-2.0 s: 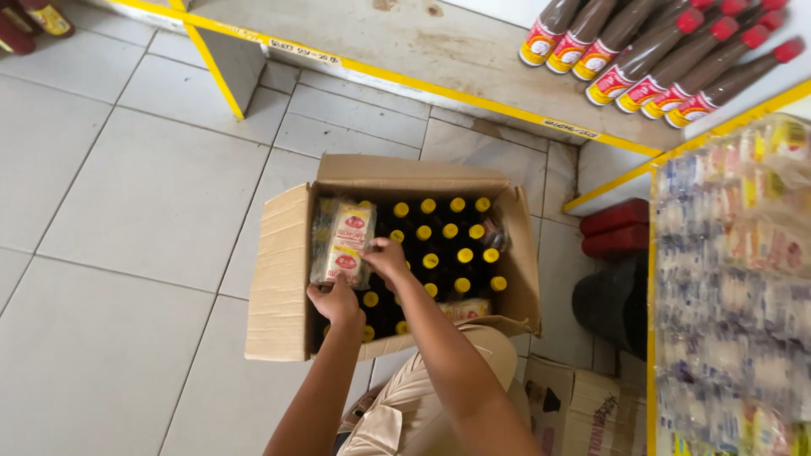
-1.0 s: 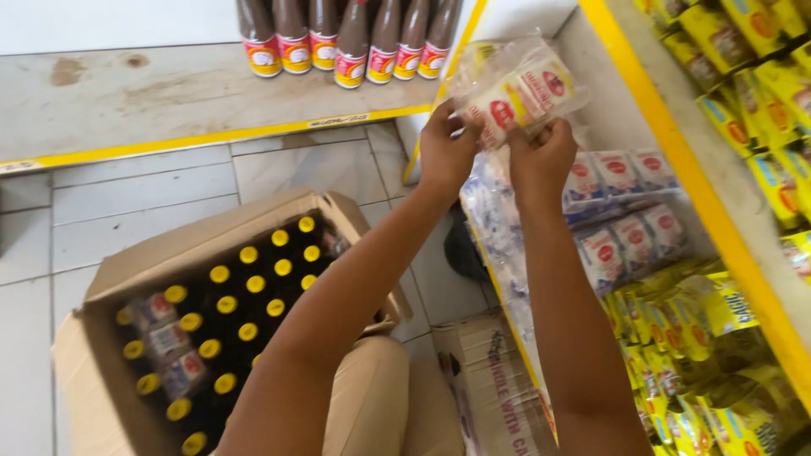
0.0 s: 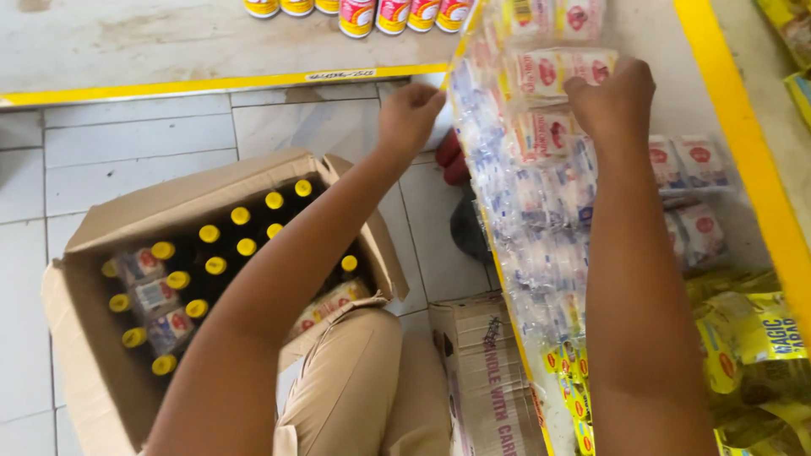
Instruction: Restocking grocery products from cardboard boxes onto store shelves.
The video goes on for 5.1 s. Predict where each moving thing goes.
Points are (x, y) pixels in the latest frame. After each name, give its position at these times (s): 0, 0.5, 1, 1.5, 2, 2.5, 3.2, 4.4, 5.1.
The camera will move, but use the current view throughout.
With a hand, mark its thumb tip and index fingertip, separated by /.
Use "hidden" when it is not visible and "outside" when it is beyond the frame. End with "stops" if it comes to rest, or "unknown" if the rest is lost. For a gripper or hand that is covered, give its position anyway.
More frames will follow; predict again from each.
yellow and red seasoning sachet pack: (561, 73) (519, 43) stops
yellow and red seasoning sachet pack: (327, 308) (327, 308) (315, 302) (310, 299) (282, 293) (353, 152) (569, 78) (507, 71) (507, 71)
left hand: (440, 95)/(435, 97) (284, 267)/(276, 256) (296, 317)/(292, 322) (293, 314)/(279, 317) (254, 295)/(245, 303) (311, 185)/(308, 157) (527, 86)/(511, 68) (276, 283)/(283, 287) (311, 309)/(298, 307)
right hand: (568, 79)/(595, 73) (311, 242)/(316, 213) (337, 289)/(340, 285) (337, 293)/(344, 288) (326, 280)/(332, 272) (435, 140)/(441, 126) (622, 81)/(636, 70) (314, 243)/(315, 231) (342, 291)/(353, 280)

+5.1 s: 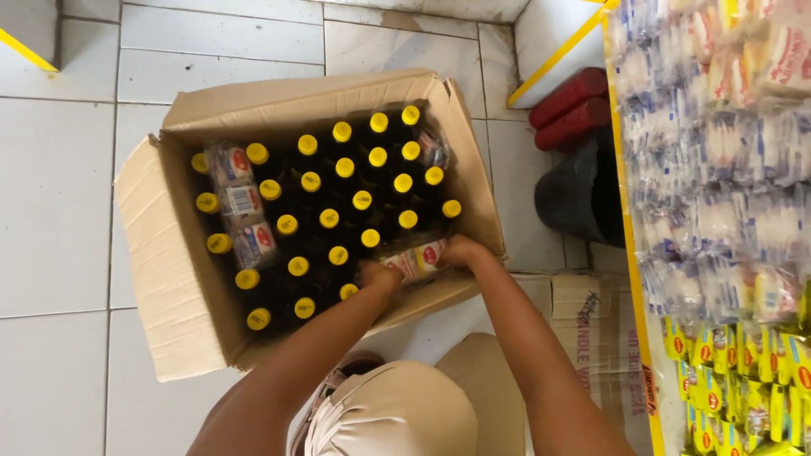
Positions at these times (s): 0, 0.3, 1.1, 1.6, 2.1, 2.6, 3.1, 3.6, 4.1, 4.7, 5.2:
yellow and red seasoning sachet pack: (416, 260) (419, 254) (587, 139) outside (793, 61) outside stops
yellow and red seasoning sachet pack: hidden hidden (441, 254) (441, 254) (441, 254) (441, 254) (412, 277) (410, 289) (425, 280) (728, 103) outside
left hand: (413, 276)/(395, 272) (399, 266)/(388, 264) (517, 150)/(505, 127) (767, 50)/outside (750, 60)/(738, 27) (540, 112)/(527, 123) (397, 283)/(385, 285) (395, 309)/(386, 310) (416, 300)/(398, 288) (634, 156)/(586, 132) outside/(766, 21)
right hand: (439, 263)/(447, 254) (445, 251)/(453, 243) (674, 128)/(662, 128) outside outside (778, 52)/(781, 42) (437, 273)/(443, 271) (425, 286)/(431, 282) (451, 277)/(458, 264) (778, 123)/(780, 116) outside

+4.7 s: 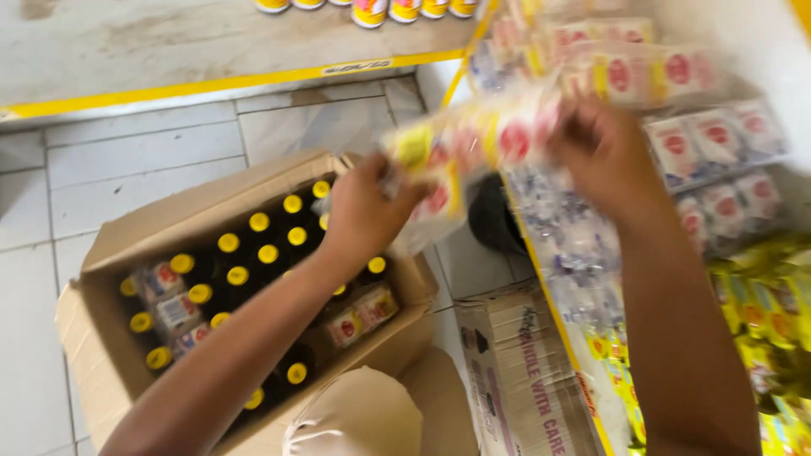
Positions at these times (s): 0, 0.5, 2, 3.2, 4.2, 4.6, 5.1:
yellow and red seasoning sachet pack: (475, 139) (628, 16) (603, 19) stops
small yellow and red sachet bundle: hidden hidden (332, 242) (465, 133) (658, 62) hidden hidden
left hand: (433, 191)/(399, 176) (583, 25)/(548, 39) (321, 236)/(304, 230) (448, 117)/(450, 110) unknown
right hand: (542, 138)/(544, 131) (681, 2)/outside (333, 236)/(334, 228) (485, 151)/(482, 100) (666, 65)/(690, 58) (402, 264)/(394, 259) (383, 321)/(385, 319)

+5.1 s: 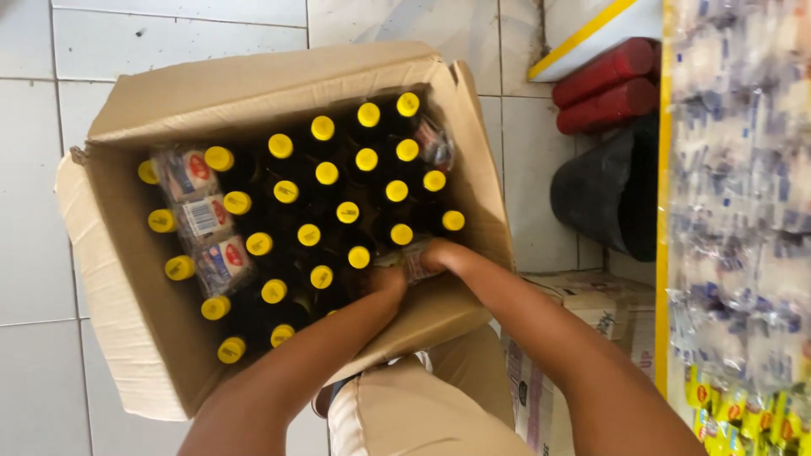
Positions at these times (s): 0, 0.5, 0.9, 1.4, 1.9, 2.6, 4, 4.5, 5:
yellow and red seasoning sachet pack: (411, 261) (400, 257) (389, 239) (387, 256) outside outside hidden hidden outside
blue and white seasoning sachet pack: (207, 218) (207, 218) (207, 218) (207, 218) (207, 218) (207, 218) (181, 187) (152, 190) (457, 155)
left hand: (392, 264)/(384, 269) (389, 270)/(392, 273) (389, 255)/(382, 257) (390, 261)/(395, 260) outside outside (225, 237)/(174, 225) (173, 241)/(152, 228) (356, 219)/(356, 164)
right hand: (422, 262)/(422, 260) (413, 265)/(425, 253) (411, 253)/(420, 248) (423, 233)/(415, 242) outside outside (220, 200)/(202, 180) (201, 203)/(206, 162) (491, 163)/(539, 94)

